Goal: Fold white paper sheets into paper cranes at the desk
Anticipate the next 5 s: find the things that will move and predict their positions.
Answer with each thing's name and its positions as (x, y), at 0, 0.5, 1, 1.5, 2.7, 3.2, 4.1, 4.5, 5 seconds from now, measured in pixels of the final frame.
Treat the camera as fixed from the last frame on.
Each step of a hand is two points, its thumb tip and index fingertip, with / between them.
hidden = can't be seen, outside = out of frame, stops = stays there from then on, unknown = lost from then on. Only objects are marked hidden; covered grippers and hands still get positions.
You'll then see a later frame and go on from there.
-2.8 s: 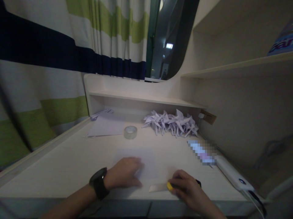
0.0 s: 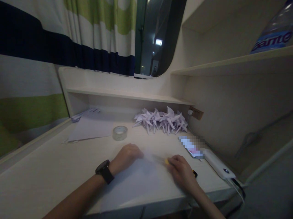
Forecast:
yellow utility knife: (169, 162) (163, 163) (159, 163) (162, 173) (162, 178) (160, 180) (160, 184) (156, 184) (153, 185)
white paper sheet: (133, 180) (133, 178) (139, 172) (139, 170) hidden hidden (132, 167) (131, 169) (130, 170)
left hand: (142, 155)/(144, 159) (142, 155)/(144, 158) (144, 161)/(149, 152) (142, 164)/(146, 156) unknown
right hand: (170, 165)/(167, 162) (164, 165)/(161, 165) (159, 165)/(156, 164) (161, 174)/(159, 175) (162, 179)/(159, 180) (160, 181)/(157, 180) (158, 184)/(156, 185) (156, 185)/(153, 181) (153, 185)/(150, 183)

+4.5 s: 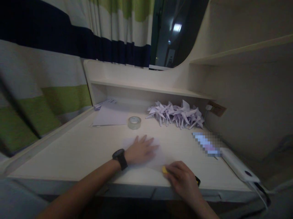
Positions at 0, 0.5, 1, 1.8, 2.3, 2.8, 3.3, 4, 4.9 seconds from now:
yellow utility knife: (168, 172) (165, 171) (162, 173) (183, 151) (182, 139) (185, 143) stops
white paper sheet: (145, 155) (144, 156) (143, 157) (142, 154) (141, 153) (131, 152) (131, 155) (149, 134) (154, 131)
white paper sheet: hidden hidden hidden hidden hidden hidden hidden (123, 157) (110, 144)
right hand: (167, 172)/(164, 169) (164, 172)/(161, 170) (161, 173)/(158, 172) (182, 151)/(182, 151) (180, 139)/(183, 141) (168, 141)/(167, 143) (152, 136)/(149, 139) (158, 128)/(156, 129) (162, 125)/(160, 127)

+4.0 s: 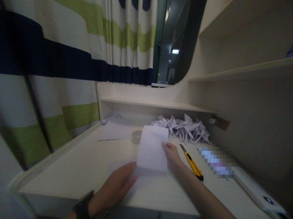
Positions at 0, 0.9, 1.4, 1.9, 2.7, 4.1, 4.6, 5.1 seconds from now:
white paper sheet: (152, 149) (157, 146) (158, 147) (159, 156) (160, 156) (161, 158) (162, 158) (162, 156)
white paper sheet: (126, 173) (114, 159) (106, 158) stops
left hand: (135, 176)/(139, 164) (124, 162)/(124, 156) (133, 150)/(131, 144) (150, 141)/(149, 145) (145, 138)/(145, 139) (146, 141)/(145, 143) stops
right hand: (161, 143)/(159, 144) (164, 140)/(163, 142) (166, 142)/(165, 144) (164, 147)/(163, 149) stops

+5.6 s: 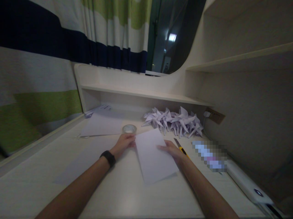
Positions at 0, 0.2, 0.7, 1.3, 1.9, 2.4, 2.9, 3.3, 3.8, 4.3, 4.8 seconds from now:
white paper sheet: (155, 155) (156, 155) (157, 154) (153, 155) (148, 158) (149, 156) (150, 153) (151, 153) (151, 154) (147, 161) (149, 160)
left hand: (138, 138)/(138, 139) (138, 138)/(138, 139) (138, 140)/(137, 138) (138, 133)/(139, 140) (141, 138)/(141, 145) (143, 141)/(139, 145) (145, 143)/(141, 149) (145, 145)/(142, 150) (146, 146)/(142, 150) (146, 142)/(143, 149) (147, 144)/(149, 138)
right hand: (159, 148)/(156, 146) (159, 147)/(157, 145) (161, 147)/(157, 144) (158, 146)/(155, 140) (153, 153)/(148, 145) (157, 151)/(150, 141) (160, 151)/(154, 138) (162, 152)/(155, 138) (161, 151)/(156, 139) (151, 147)/(153, 136) (153, 143)/(154, 137)

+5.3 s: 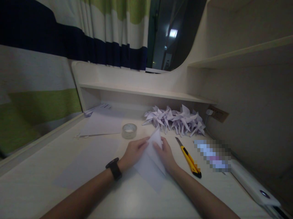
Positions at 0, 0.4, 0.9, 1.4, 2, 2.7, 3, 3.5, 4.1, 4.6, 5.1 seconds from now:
white paper sheet: (151, 161) (151, 166) (151, 166) (150, 166) (150, 167) (150, 167) (149, 171) (148, 174) (146, 177) (147, 177) (150, 170)
left hand: (148, 143)/(151, 138) (149, 145)/(154, 141) (150, 145)/(154, 141) (150, 145)/(154, 141) (150, 146)/(153, 141) (149, 147)/(152, 142) (150, 149)/(153, 144) (150, 150)/(153, 144) (151, 151)/(154, 148) (151, 150)/(153, 147) (152, 147)/(154, 141)
right hand: (154, 143)/(156, 139) (157, 142)/(154, 140) (157, 141)/(154, 141) (156, 142)/(153, 142) (155, 142)/(152, 142) (157, 141)/(152, 143) (158, 141)/(154, 143) (158, 140)/(157, 143) (160, 139)/(160, 138) (159, 139)/(158, 141) (156, 141)/(155, 145)

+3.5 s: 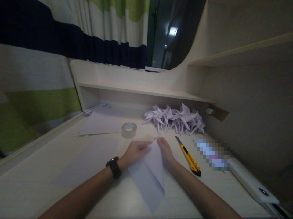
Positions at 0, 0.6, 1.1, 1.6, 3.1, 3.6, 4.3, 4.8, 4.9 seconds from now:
white paper sheet: (148, 173) (146, 175) (147, 175) (150, 168) (147, 177) (146, 177) (144, 178) stops
right hand: (158, 139)/(157, 142) (160, 138)/(160, 137) (158, 138)/(158, 139) (156, 140)/(155, 144) (158, 140)/(157, 146) (158, 140)/(157, 146) (158, 140)/(159, 143) stops

